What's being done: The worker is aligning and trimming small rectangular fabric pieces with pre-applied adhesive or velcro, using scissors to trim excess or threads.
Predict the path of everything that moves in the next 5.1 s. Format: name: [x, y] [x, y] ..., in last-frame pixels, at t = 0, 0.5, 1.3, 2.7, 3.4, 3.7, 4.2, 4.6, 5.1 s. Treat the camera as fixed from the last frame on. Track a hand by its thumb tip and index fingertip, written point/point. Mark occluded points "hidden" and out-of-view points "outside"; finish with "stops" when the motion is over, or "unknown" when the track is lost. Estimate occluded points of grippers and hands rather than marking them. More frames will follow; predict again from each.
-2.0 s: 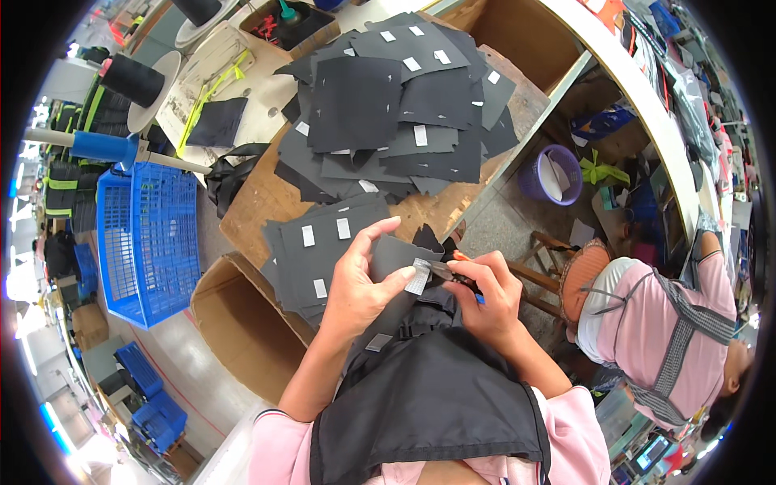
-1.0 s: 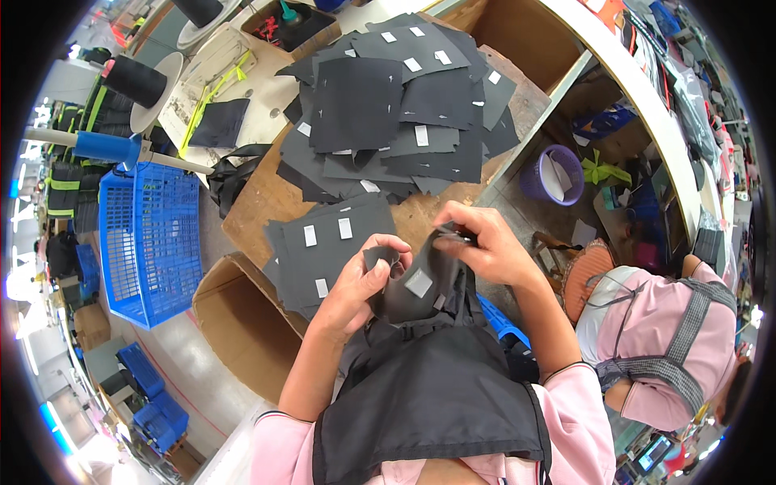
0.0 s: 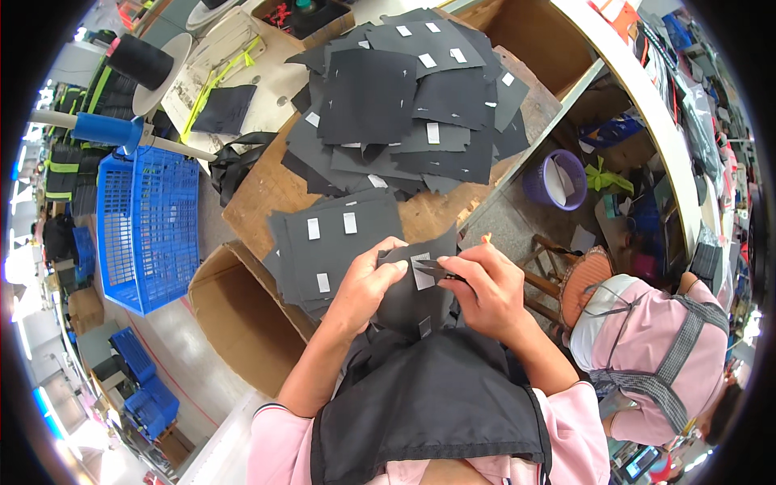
thread snips with orange cord: [441, 273] [467, 232] hidden [471, 265] [452, 274] [466, 257] [462, 251] [456, 280] [450, 278]
dark gray fabric piece with reflective patches: [415, 286] [357, 254] [333, 254] stops
dark gray fabric piece with reflective patches: [367, 97] [367, 97] [352, 203] [398, 288] [399, 292] [400, 293] [401, 307] [410, 295] [414, 287]
left hand: [402, 262]/[414, 259] [346, 243]/[337, 226] [298, 198]/[351, 189] [406, 256]/[410, 254] [402, 259]/[413, 255] [403, 257]/[412, 254] [416, 272]/[412, 267] [408, 254]/[413, 251] [413, 266]/[404, 234]
right hand: [448, 279]/[449, 260] [455, 239]/[461, 221] [406, 279]/[401, 275] [452, 270]/[464, 247] [454, 280]/[460, 263] [456, 269]/[463, 228] [443, 253]/[456, 242] [452, 287]/[460, 267] [445, 286]/[453, 266]

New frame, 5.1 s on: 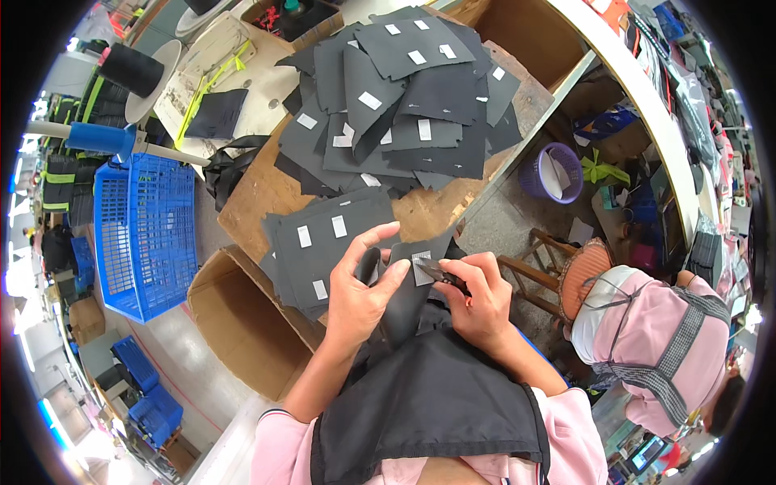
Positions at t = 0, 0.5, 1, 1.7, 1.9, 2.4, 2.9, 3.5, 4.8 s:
thread snips with orange cord: [444, 275] [436, 265] [443, 271] [448, 268] [474, 264] [462, 249] [454, 283] [452, 274] [465, 252]
dark gray fabric piece with reflective patches: [407, 285] [409, 270] [411, 271] [412, 276] [390, 241] [416, 229] [404, 293] [408, 295] [409, 287]
left hand: [406, 264]/[396, 232] [408, 262]/[389, 224] [408, 259]/[385, 220] [404, 262]/[390, 226] [363, 239]/[346, 210] [435, 271]/[384, 182] [410, 260]/[418, 250] [412, 269]/[421, 255] [405, 260]/[406, 256]
right hand: [440, 284]/[447, 263] [425, 273]/[437, 250] [432, 276]/[440, 257] [438, 270]/[444, 252] [452, 270]/[453, 251] [434, 264]/[435, 236] [448, 291]/[458, 267] [453, 283]/[459, 264] [448, 263]/[460, 243]

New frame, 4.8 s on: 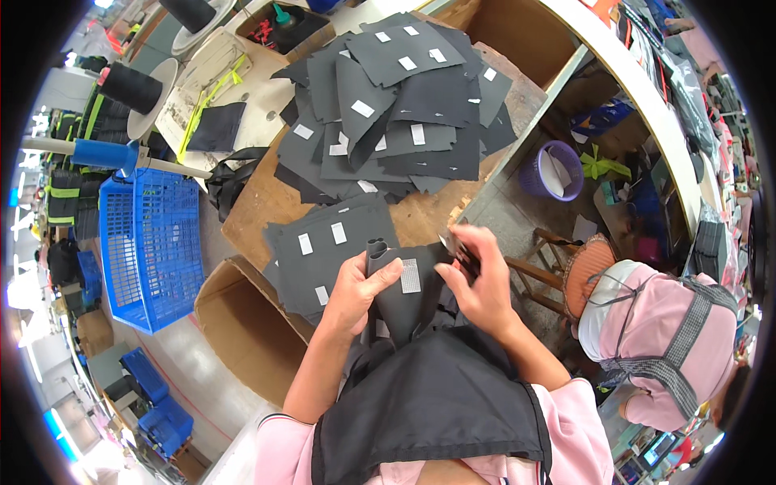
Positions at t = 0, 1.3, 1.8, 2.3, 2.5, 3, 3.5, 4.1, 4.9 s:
thread snips with orange cord: [458, 252] [463, 219] [414, 109] [456, 220] [456, 217] [444, 258] [477, 259] [464, 242] [453, 275]
dark gray fabric piece with reflective patches: [404, 289] [344, 266] [331, 254] stops
dark gray fabric piece with reflective patches: [433, 98] [433, 98] [433, 86] [413, 268] [416, 278] [417, 290] [420, 291] [428, 292] [431, 294]
left hand: [399, 262]/[401, 259] [336, 239]/[328, 230] [356, 223]/[350, 207] [414, 250]/[417, 227] [414, 244]/[413, 236] [409, 247]/[412, 248] [405, 252]/[409, 252] [412, 263]/[410, 258] [411, 266]/[415, 275]
right hand: [441, 264]/[452, 243] [453, 221]/[461, 207] [420, 112]/[425, 106] [438, 243]/[452, 230] [430, 249]/[435, 229] [445, 268]/[453, 251] [461, 266]/[473, 243] [444, 259]/[455, 247] [462, 283]/[460, 262]

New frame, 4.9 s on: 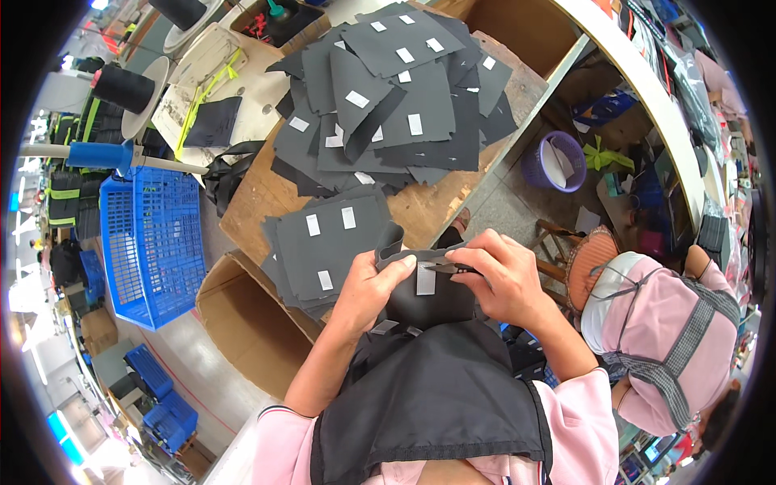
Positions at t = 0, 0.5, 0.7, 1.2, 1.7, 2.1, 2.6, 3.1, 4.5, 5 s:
thread snips with orange cord: [451, 268] [444, 261] [462, 270] [491, 242] [482, 215] [454, 226] [441, 254] [452, 256] [468, 248] [449, 255]
dark gray fabric piece with reflective patches: [427, 289] [428, 291] [427, 288] [398, 233] [413, 228] [413, 279] [407, 278] [410, 277] [410, 290] [412, 285]
left hand: [409, 259]/[413, 268] [411, 259]/[414, 267] [408, 255]/[414, 261] [353, 209]/[357, 207] [328, 242]/[284, 217] [413, 237]/[419, 235] [399, 238]/[409, 236] [406, 240]/[415, 236] [412, 269]/[410, 251] [412, 265]/[414, 250]
right hand: [461, 277]/[458, 255] [464, 273]/[452, 260] [469, 279]/[462, 262] [474, 248]/[484, 225] [451, 227]/[454, 222] [438, 237]/[448, 210] [439, 267]/[448, 244] [446, 264]/[452, 241] [444, 261]/[451, 257] [452, 261]/[455, 240]

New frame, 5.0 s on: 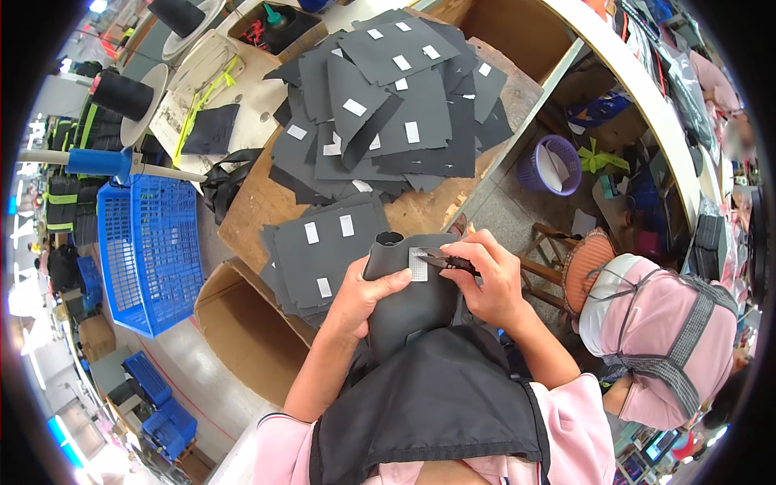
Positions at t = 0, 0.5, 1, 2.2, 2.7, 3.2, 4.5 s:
thread snips with orange cord: [446, 261] [449, 264] [447, 259] [450, 252] [433, 230] [414, 205] [445, 267]
dark gray fabric piece with reflective patches: [410, 291] [411, 294] [409, 294] [402, 290] [327, 265] [321, 275] [321, 275]
dark gray fabric piece with reflective patches: [358, 110] [358, 110] [358, 110] [358, 110] [358, 110] [356, 210] [397, 286]
left hand: [409, 271]/[411, 257] [410, 279]/[412, 259] [408, 278]/[410, 260] [389, 271]/[389, 258] [326, 258]/[276, 227] [363, 222]/[304, 155] [402, 254]/[410, 252]
right hand: [449, 267]/[452, 246] [455, 273]/[453, 253] [456, 268]/[454, 251] [442, 261]/[445, 240] [383, 133]/[385, 142] [401, 229]/[414, 217] [447, 276]/[450, 256]

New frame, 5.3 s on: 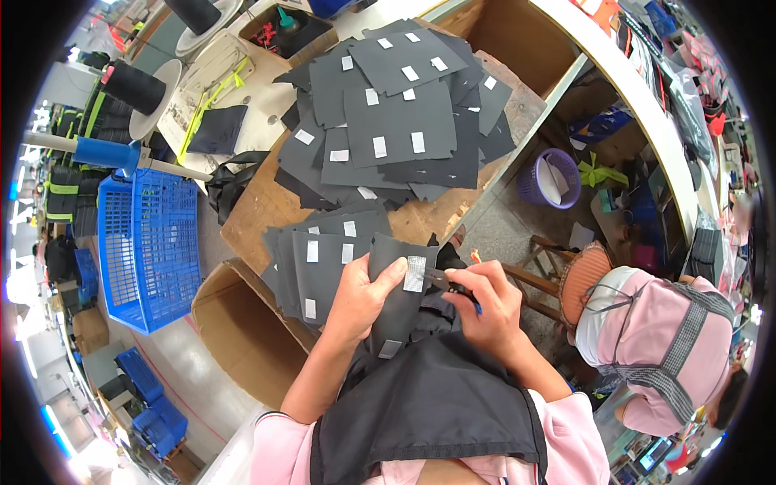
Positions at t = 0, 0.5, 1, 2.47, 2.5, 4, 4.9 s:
thread snips with orange cord: [449, 284] [446, 275] [464, 264] [466, 264] [465, 258] [455, 277] [452, 272]
dark gray fabric piece with reflective patches: [399, 295] [400, 294] [414, 280] [418, 285] [416, 281] [407, 293] [410, 292]
left hand: [403, 260]/[408, 261] [405, 265]/[411, 262] [405, 265]/[410, 263] [398, 251]/[401, 250] [396, 247]/[397, 243] [408, 257]/[416, 255] [411, 254]/[418, 257]
right hand: [449, 291]/[455, 272] [448, 286]/[452, 267] [452, 277]/[460, 251] [457, 270]/[462, 247] [458, 267]/[465, 240] [447, 285]/[459, 265] [444, 278]/[455, 259]

